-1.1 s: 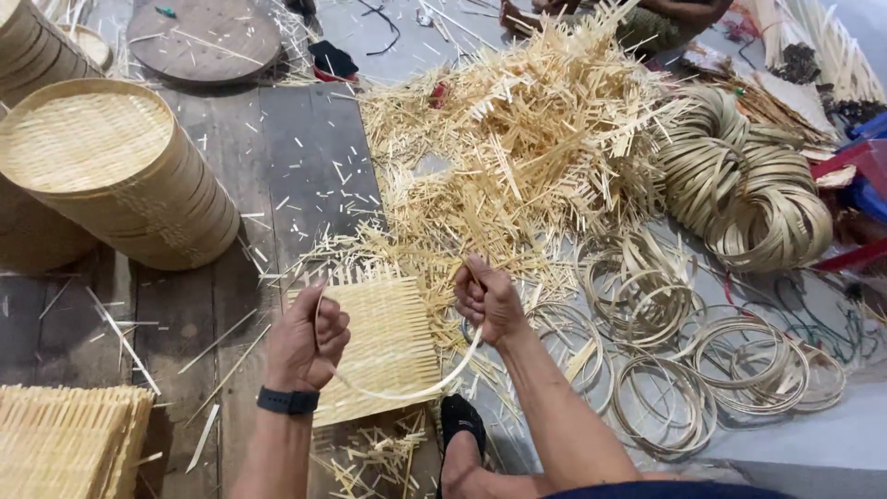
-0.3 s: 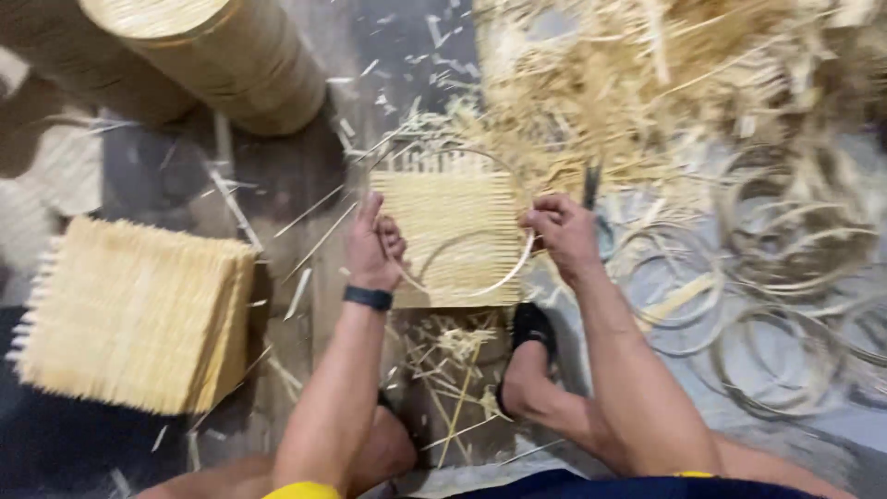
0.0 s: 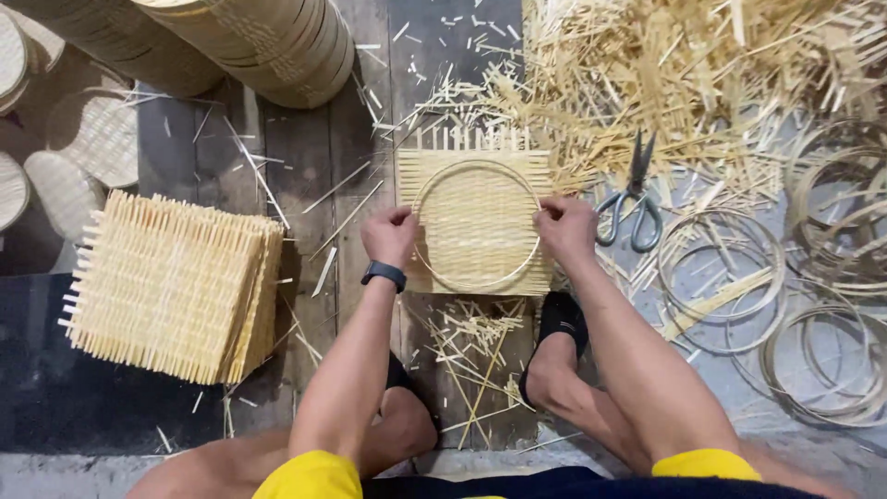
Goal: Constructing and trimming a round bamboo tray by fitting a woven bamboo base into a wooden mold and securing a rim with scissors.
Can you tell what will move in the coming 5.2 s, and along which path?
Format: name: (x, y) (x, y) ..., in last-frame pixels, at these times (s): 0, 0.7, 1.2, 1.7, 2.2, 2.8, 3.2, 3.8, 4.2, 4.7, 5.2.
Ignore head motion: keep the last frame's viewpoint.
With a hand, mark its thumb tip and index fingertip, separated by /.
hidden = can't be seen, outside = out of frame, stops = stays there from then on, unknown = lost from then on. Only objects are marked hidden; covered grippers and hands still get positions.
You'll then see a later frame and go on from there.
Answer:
woven bamboo mat: (474, 218) (474, 218) (474, 218) (474, 218) (487, 212) (481, 234) (475, 222) (466, 224) (480, 255) (480, 231) (488, 252)
large gray-handled scissors: (633, 198) (633, 198) (633, 198) (633, 198) (633, 198) (633, 198) (633, 198) (633, 198) (633, 198) (628, 208) (626, 238)
left hand: (411, 216)/(409, 211) (413, 225)/(406, 221) (414, 228)/(404, 224) (418, 230)/(408, 226) (476, 177)/(478, 170) (474, 172)/(476, 177) (468, 166)/(459, 185) (476, 193)/(457, 184) (454, 288)/(469, 274) (494, 229)/(418, 216) (489, 289)/(475, 215)
right hand: (539, 213)/(543, 201) (529, 209)/(535, 203) (527, 211)/(535, 205) (531, 217)/(536, 214) (456, 291)/(455, 243) (487, 178)/(485, 176) (488, 170)/(491, 165) (609, 167)/(602, 174) (637, 272)/(639, 272) (596, 242)/(633, 226) (590, 264)/(594, 277)

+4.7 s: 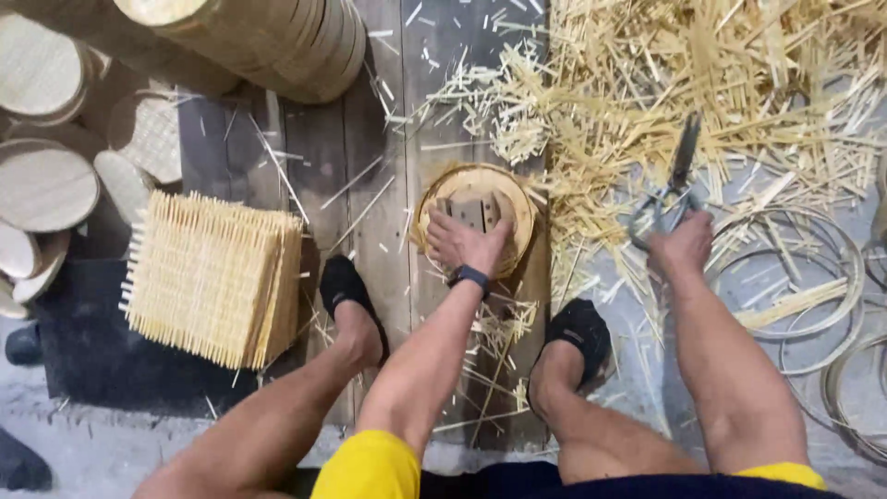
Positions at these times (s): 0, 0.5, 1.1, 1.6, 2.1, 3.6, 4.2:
woven bamboo mat: (475, 223) (478, 248) (467, 243) (482, 242) (484, 260) (487, 249) (483, 252)
round wooden mold with block handle: (475, 219) (482, 245) (476, 239) (488, 238) (489, 260) (491, 247) (486, 251)
large gray-handled scissors: (675, 191) (631, 240) (561, 254) (569, 237) (555, 235) (557, 231) (570, 233)
left hand: (505, 217)/(424, 203) (494, 282)/(475, 205) (503, 271)/(463, 202) (496, 271)/(479, 211) (490, 294)/(501, 224) (513, 282)/(464, 219) (492, 293)/(478, 216)
right hand: (643, 227)/(694, 209) (609, 261)/(615, 276) (560, 276)/(591, 292) (590, 268)/(607, 248) (573, 256)/(600, 231) (571, 254)/(604, 226) (592, 257)/(602, 249)

